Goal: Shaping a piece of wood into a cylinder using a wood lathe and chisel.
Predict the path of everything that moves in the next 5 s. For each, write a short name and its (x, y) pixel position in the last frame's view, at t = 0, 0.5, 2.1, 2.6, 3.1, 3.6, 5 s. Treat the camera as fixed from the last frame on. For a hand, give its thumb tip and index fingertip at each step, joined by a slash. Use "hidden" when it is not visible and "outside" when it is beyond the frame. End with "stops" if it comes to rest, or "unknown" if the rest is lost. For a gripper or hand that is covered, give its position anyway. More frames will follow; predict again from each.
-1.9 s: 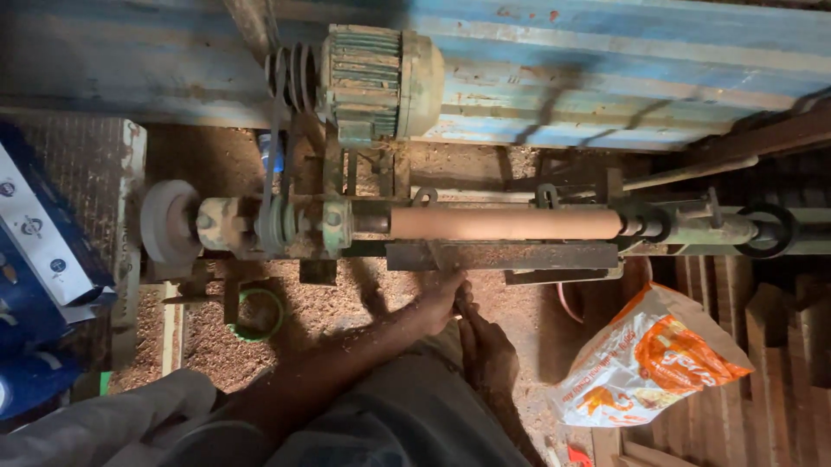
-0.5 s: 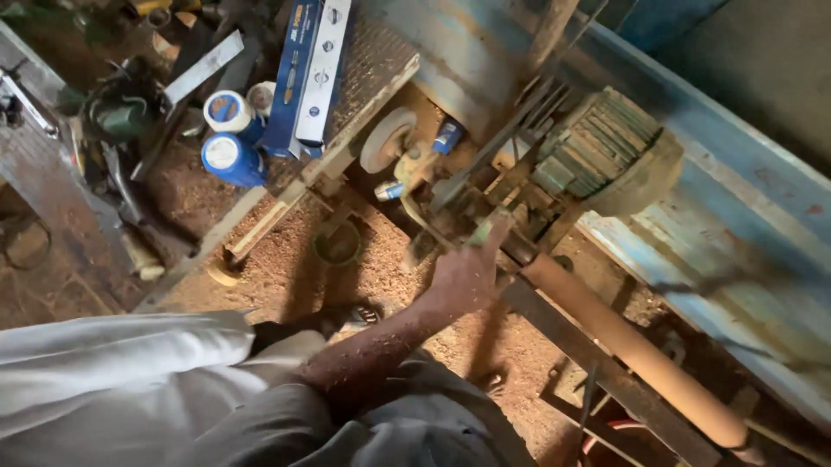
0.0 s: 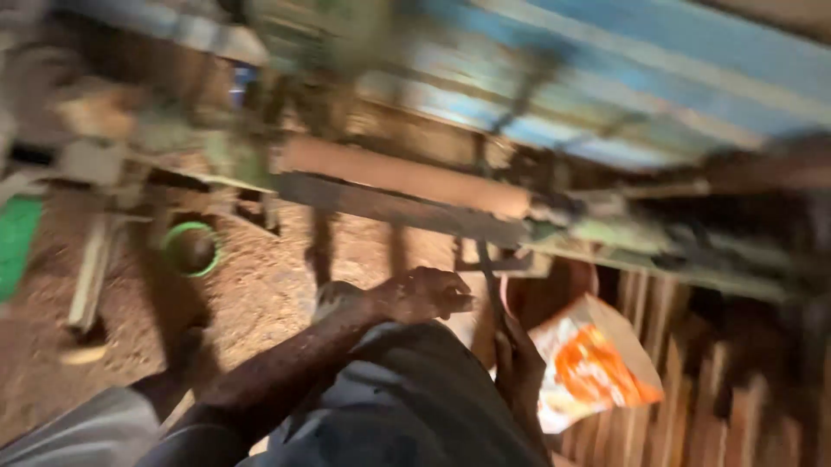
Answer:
wood-turning chisel with dark handle: (495, 301) (528, 286) (524, 282) (368, 262) (356, 298) (347, 279) (306, 293)
black tailstock handwheel: (692, 249) (692, 249) hidden (720, 255) (693, 247) (703, 259) (703, 259)
left hand: (445, 298)/(477, 310) (536, 276)/(536, 285) (447, 240)/(450, 206) (380, 253)/(389, 256) (363, 292)/(375, 289) (363, 281)/(367, 283) (313, 289)/(325, 288)
right hand: (508, 339)/(510, 318) (537, 321)/(544, 303) (514, 283)/(513, 266) (700, 257)/(742, 260) (765, 184)/(751, 197) (698, 181)/(695, 207) (416, 257)/(449, 226)

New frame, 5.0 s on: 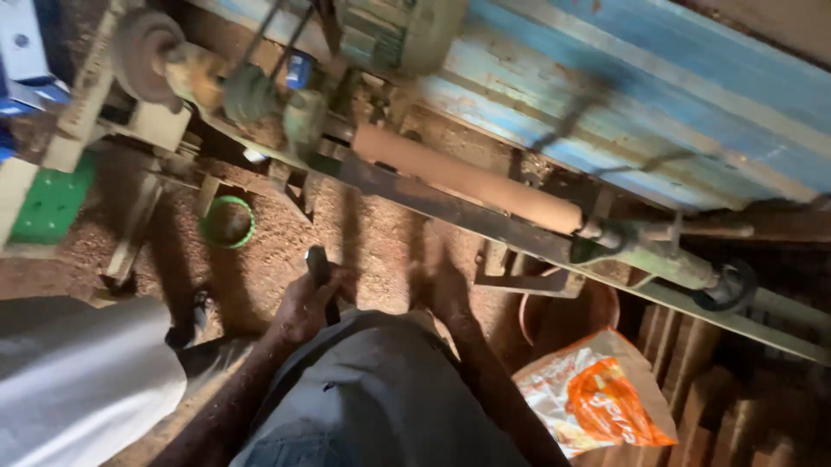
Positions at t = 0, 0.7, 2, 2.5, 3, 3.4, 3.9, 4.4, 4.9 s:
wood-turning chisel with dark handle: (323, 283) (273, 238) (532, 279) (527, 276) (520, 280) (517, 281) (514, 277) (513, 275) (508, 273)
left hand: (332, 279)/(342, 280) (294, 240)/(309, 246) (536, 266)/(536, 292) (528, 269)/(533, 281) (519, 271)/(521, 280) (514, 270)/(520, 277) (517, 276)/(521, 275) (512, 266)/(521, 272) (515, 262)/(516, 278)
right hand: (433, 259)/(469, 231) (327, 238)/(332, 209) (537, 308)/(544, 288) (536, 306)/(546, 282) (528, 306)/(536, 283) (528, 305)/(536, 280) (522, 303)/(529, 284) (518, 304)/(523, 283) (508, 300)/(515, 283)

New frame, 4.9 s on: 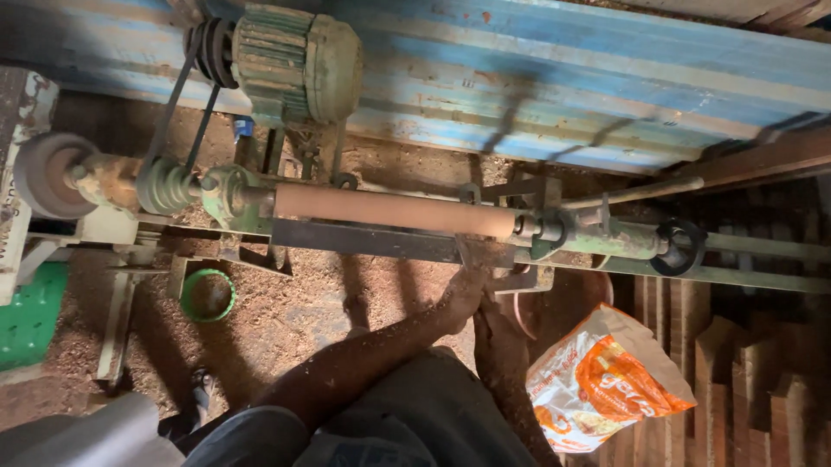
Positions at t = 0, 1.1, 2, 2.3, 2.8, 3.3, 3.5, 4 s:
wood-turning chisel with dark handle: (476, 284) (468, 284) (461, 286) (455, 284) (449, 286) (443, 286) stops
left hand: (484, 270)/(490, 285) (478, 273)/(484, 278) (467, 275)/(472, 279) (464, 270)/(473, 280) (459, 272)/(459, 272) (454, 277)/(463, 280) (454, 275)/(463, 278) (443, 284)/(457, 273)
right hand: (477, 314)/(482, 295) (469, 317)/(474, 301) (456, 312)/(463, 298) (452, 310)/(459, 296) (445, 312)/(448, 299) (437, 314)/(445, 296) (436, 313)/(442, 297) (426, 312)/(436, 291)

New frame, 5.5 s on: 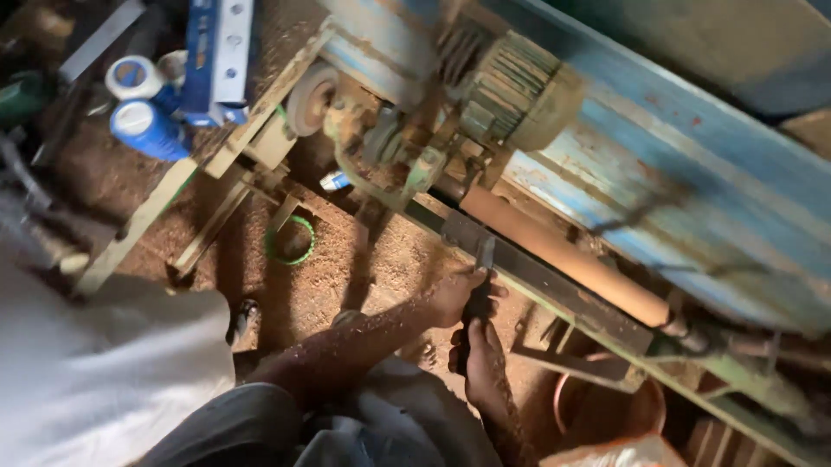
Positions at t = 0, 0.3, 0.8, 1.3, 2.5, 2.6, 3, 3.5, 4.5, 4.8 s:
wood-turning chisel with dark handle: (476, 301) (451, 283) (437, 277) (446, 289) (473, 301) (475, 300) (480, 306) (486, 309) (500, 315) (508, 318)
left hand: (484, 271)/(492, 278) (461, 256)/(468, 271) (452, 262)/(455, 279) (461, 272)/(459, 289) (488, 281)/(483, 294) (491, 279)/(485, 295) (495, 286)/(492, 298) (503, 289)/(501, 302) (515, 298)/(514, 309) (521, 301)/(520, 313)
right hand: (472, 322)/(466, 324) (442, 308)/(433, 317) (417, 296)/(415, 300) (418, 311)/(429, 306) (456, 318)/(441, 326) (455, 322)/(446, 329) (453, 336)/(461, 328) (470, 333)/(460, 338) (491, 333)/(471, 346) (500, 336)/(488, 342)

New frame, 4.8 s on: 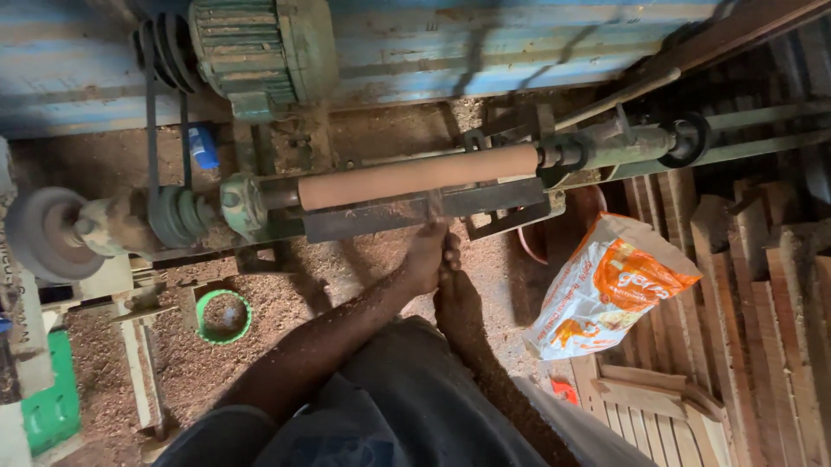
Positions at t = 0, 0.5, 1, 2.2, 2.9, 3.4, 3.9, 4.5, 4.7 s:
wood-turning chisel with dark handle: (441, 244) (448, 241) (460, 237) (506, 239) (520, 227) (528, 225) (533, 222) (548, 218) (553, 217)
left hand: (441, 219)/(449, 228) (451, 218)/(455, 230) (456, 212)/(466, 229) (503, 211)/(511, 220) (515, 206)/(522, 219) (523, 204)/(528, 217) (532, 201)/(538, 216) (547, 203)/(555, 215) (549, 204)/(553, 213)
right hand: (444, 268)/(443, 276) (449, 275)/(450, 269) (461, 270)/(460, 270) (509, 266)/(504, 276) (527, 253)/(521, 267) (535, 254)/(529, 256) (533, 268)/(532, 255) (556, 254)/(558, 255) (572, 252)/(575, 231)

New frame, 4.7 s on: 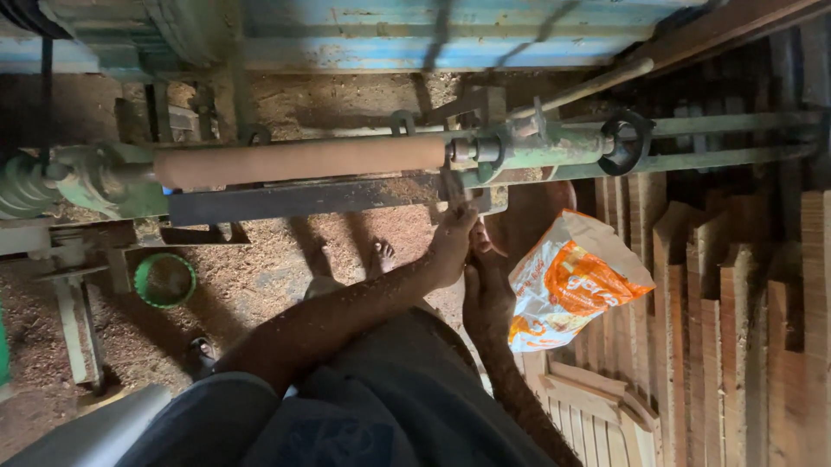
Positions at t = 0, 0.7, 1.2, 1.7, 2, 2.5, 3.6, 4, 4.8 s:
wood-turning chisel with dark handle: (467, 224) (459, 223) (457, 224) (451, 227) (447, 227) (440, 229) (409, 236) (398, 238) (385, 239)
left hand: (473, 208)/(477, 219) (465, 201)/(467, 216) (460, 206)/(462, 214) (455, 209)/(459, 216) (442, 212)/(453, 215) (446, 208)/(445, 219) (417, 212)/(419, 224) (407, 212)/(411, 225) (399, 213)/(401, 230)
right hand: (470, 267)/(480, 244) (470, 258)/(476, 240) (465, 261)/(468, 242) (456, 263)/(458, 244) (453, 264)/(453, 243) (443, 267)/(445, 245) (414, 272)/(418, 255) (399, 274)/(405, 259) (384, 276)/(390, 262)

